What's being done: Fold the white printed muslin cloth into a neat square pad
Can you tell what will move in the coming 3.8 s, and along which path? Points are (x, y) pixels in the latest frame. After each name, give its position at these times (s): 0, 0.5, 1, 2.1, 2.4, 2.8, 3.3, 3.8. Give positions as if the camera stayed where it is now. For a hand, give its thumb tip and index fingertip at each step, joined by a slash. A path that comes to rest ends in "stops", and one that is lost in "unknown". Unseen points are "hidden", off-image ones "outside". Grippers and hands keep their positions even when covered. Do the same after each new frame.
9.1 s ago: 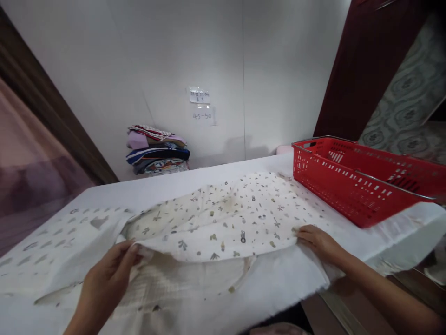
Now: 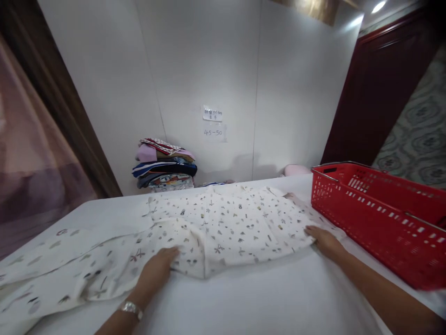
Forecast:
white printed muslin cloth: (206, 233) (210, 275) (204, 266) (196, 285) (193, 286) (194, 299) (192, 299) (192, 302)
right hand: (320, 243)/(306, 231) outside/(344, 313) (307, 225)/(297, 215) (306, 261)/(289, 256) (304, 247)/(295, 244) (291, 252)/(283, 245) (280, 263)/(281, 267) (285, 269)/(283, 266)

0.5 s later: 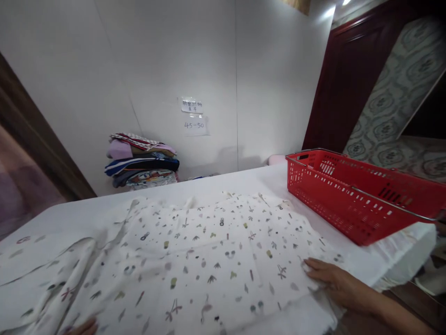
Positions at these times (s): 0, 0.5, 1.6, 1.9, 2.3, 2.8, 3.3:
white printed muslin cloth: (192, 261) (187, 255) (177, 270) (174, 272) (170, 278) (168, 279) (167, 281)
right hand: (321, 285)/(304, 272) (281, 207)/(273, 200) (278, 237)/(264, 234) (276, 225)/(269, 224) (259, 228)/(254, 225) (250, 239)/(252, 242) (254, 243)/(252, 241)

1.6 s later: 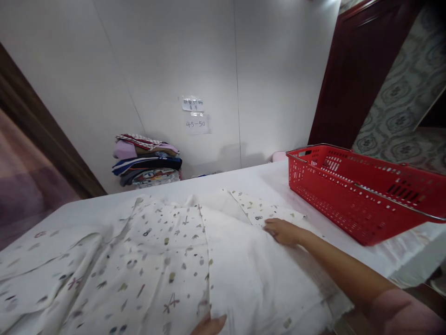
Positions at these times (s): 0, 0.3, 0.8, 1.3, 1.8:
white printed muslin cloth: (178, 265) (175, 267) (166, 274) (164, 274) (163, 276)
right hand: (277, 235)/(264, 232) (276, 223)/(268, 222) (255, 227)/(251, 223) (246, 237)/(248, 240) (249, 241)/(248, 239)

